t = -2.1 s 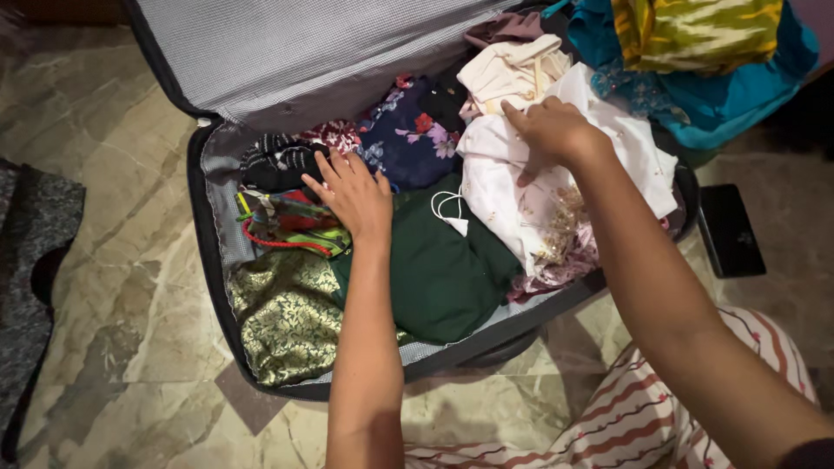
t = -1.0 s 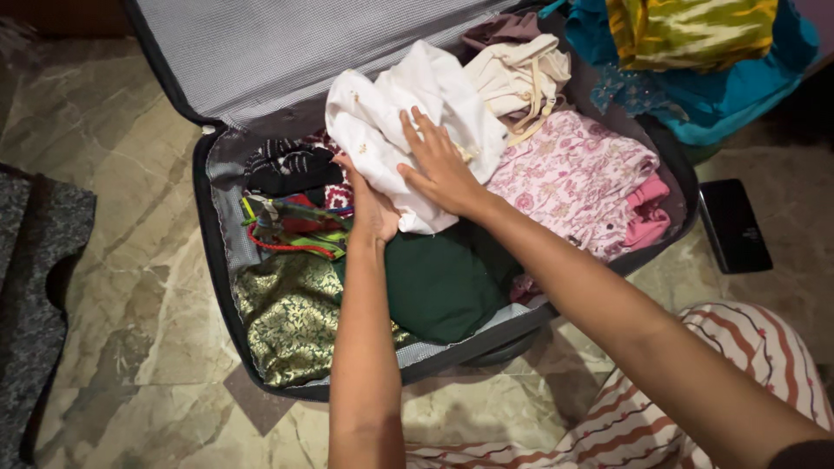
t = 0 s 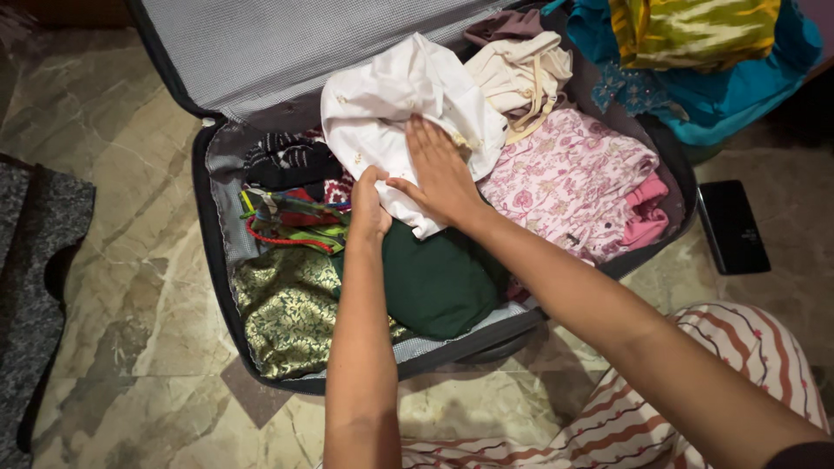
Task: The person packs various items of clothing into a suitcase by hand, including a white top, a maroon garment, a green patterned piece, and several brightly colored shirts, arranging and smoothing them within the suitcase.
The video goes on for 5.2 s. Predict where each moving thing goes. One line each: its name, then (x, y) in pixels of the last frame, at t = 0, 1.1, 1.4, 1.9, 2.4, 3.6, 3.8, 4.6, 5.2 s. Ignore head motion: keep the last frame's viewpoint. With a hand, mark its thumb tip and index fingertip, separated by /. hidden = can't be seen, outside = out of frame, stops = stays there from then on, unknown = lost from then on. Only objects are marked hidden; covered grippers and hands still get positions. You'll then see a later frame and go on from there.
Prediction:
white embroidered top: (404, 124) (423, 139) (425, 124) (413, 103) (413, 110) (447, 96) (452, 104) (557, 156) (559, 177)
left hand: (384, 169)/(385, 167) (354, 143)/(402, 133) (340, 137)/(401, 129) (340, 154)/(374, 135) (381, 152)/(392, 150) (457, 175)/(460, 133) (477, 196)/(477, 158) (441, 155)/(411, 125) (449, 200)/(416, 192)
right hand: (388, 183)/(402, 125) (419, 207)/(416, 126) (422, 179)/(420, 134) (415, 160)/(424, 131) (412, 153)/(427, 106) (469, 92)/(448, 103) (452, 115)/(449, 117) (574, 152)/(610, 103) (518, 154)/(534, 109)

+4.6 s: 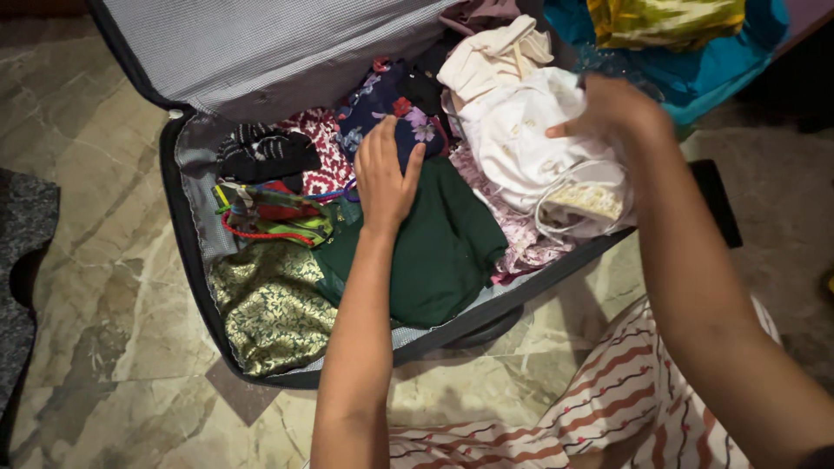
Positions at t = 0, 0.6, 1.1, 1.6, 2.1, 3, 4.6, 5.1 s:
white embroidered top: (537, 143) (541, 165) (551, 135) stops
navy floral garment: (388, 111) (388, 111) (388, 111) (388, 111) (369, 94) (356, 76) hidden hidden
left hand: (421, 146)/(389, 116) (431, 191)/(398, 185) (431, 183)/(389, 175) (428, 195)/(412, 187) (337, 149)/(345, 154) (279, 187)/(215, 151) (316, 141)/(333, 138) (330, 146)/(340, 149)
right hand: (553, 138)/(587, 88) (498, 142)/(512, 96) (430, 128)/(419, 105) (377, 187)/(386, 106) (413, 121)/(405, 88) (405, 98)/(397, 63) unknown

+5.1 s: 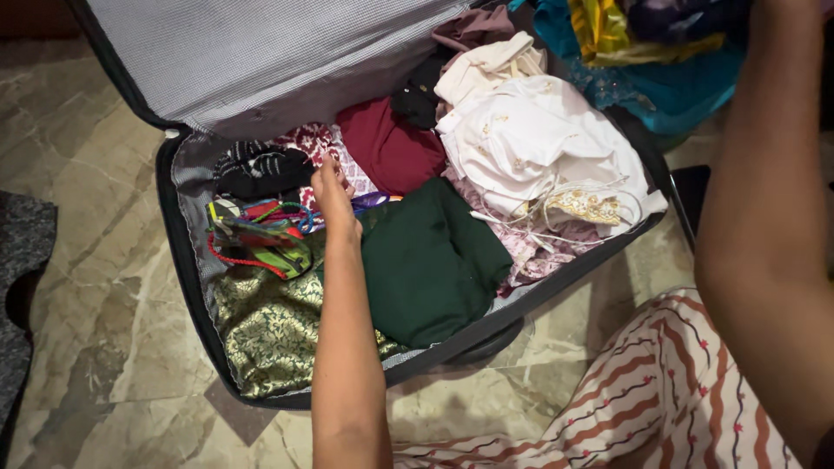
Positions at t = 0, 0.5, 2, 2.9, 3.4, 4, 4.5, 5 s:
maroon garment: (388, 143) (388, 143) (353, 142) (334, 163) (344, 125) (358, 170) (390, 208) (369, 196)
left hand: (325, 160)/(335, 162) (348, 169)/(333, 163) (313, 162)/(328, 158) (294, 169)/(312, 143) (286, 160)/(289, 158) (281, 161)/(319, 152) (372, 177)/(380, 182) (348, 171)/(356, 175)

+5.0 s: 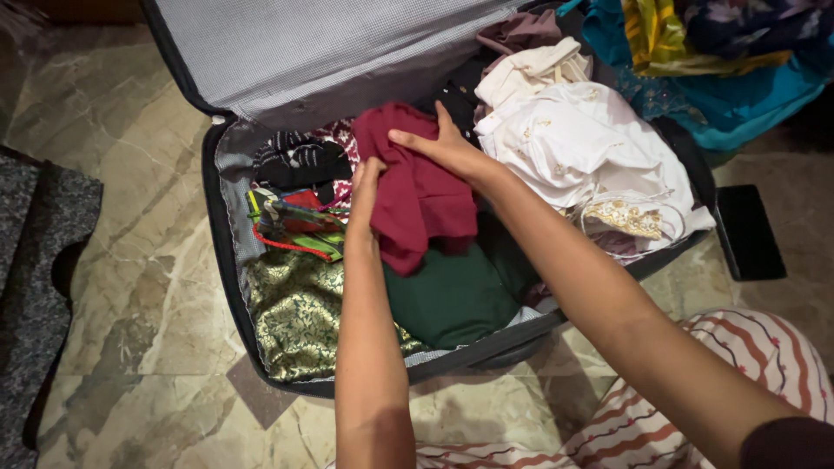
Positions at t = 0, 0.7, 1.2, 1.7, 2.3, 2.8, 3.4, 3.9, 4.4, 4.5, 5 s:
maroon garment: (412, 185) (468, 129) hidden hidden (670, 12) (509, 38) (413, 138) stops
black and white striped cloth bundle: (301, 162) (301, 162) (301, 162) (301, 162) (301, 162) (301, 162) (301, 162) (301, 162) (304, 150) (312, 148) (396, 130)
left hand: (382, 163)/(389, 168) (345, 160)/(373, 166) (357, 166)/(377, 172) (363, 173)/(375, 176) (369, 179)/(379, 180) (361, 164)/(374, 167) (390, 158)/(388, 152) (391, 171)/(374, 160) (315, 175)/(251, 149) (304, 167)/(271, 151) (379, 148)/(365, 103)
right hand: (397, 142)/(435, 109) (489, 62)/(479, 70) unknown

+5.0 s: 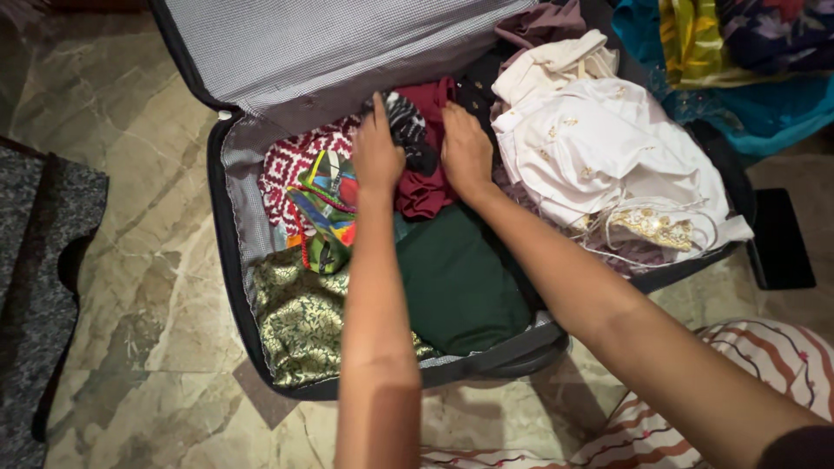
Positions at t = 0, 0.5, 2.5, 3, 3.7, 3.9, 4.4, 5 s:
navy floral garment: (775, 34) (775, 34) hidden hidden (444, 42) (420, 123) (410, 153) (417, 159)
black and white striped cloth bundle: (409, 130) (410, 110) stops
multicolored pouch with cords: (323, 208) (322, 215) (345, 156) stops
left hand: (390, 147)/(377, 101) (382, 229)/(329, 179) (485, 149)/(477, 127) (494, 159)/(498, 132) (409, 145)/(392, 140) (375, 140)/(365, 156) (415, 152)/(389, 120) (417, 176)/(398, 150)
right hand: (445, 133)/(440, 112) (426, 147)/(426, 111) unknown

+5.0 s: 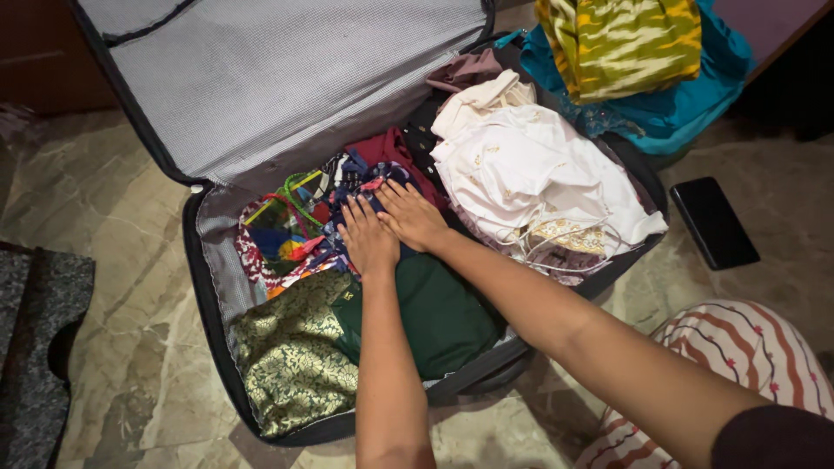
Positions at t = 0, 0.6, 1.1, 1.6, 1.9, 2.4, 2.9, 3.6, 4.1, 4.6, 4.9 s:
navy floral garment: (375, 202) (377, 199) (371, 194) (371, 182) stops
dark green garment: (430, 317) (430, 317) (430, 317) (430, 317) (418, 311) (394, 306) (373, 244) (358, 227) (368, 168) (373, 172) (388, 288)
left hand: (381, 216)/(359, 196) (378, 213)/(354, 194) (378, 209)/(354, 190) (323, 204)/(309, 200) (316, 203)/(303, 201) (322, 194)/(341, 207) (285, 208)/(312, 209) (291, 203)/(317, 204) (233, 221)/(274, 219) (371, 274)/(393, 279) (291, 209)/(341, 217)
right hand: (381, 217)/(379, 191) (377, 214)/(378, 185) (378, 210)/(379, 182) (372, 278)/(374, 264) (398, 300)/(362, 254) (383, 281)/(390, 275) (383, 149)/(377, 160) (373, 172)/(366, 153) (432, 84)/(429, 58) (467, 54)/(445, 50) (404, 221)/(388, 206)

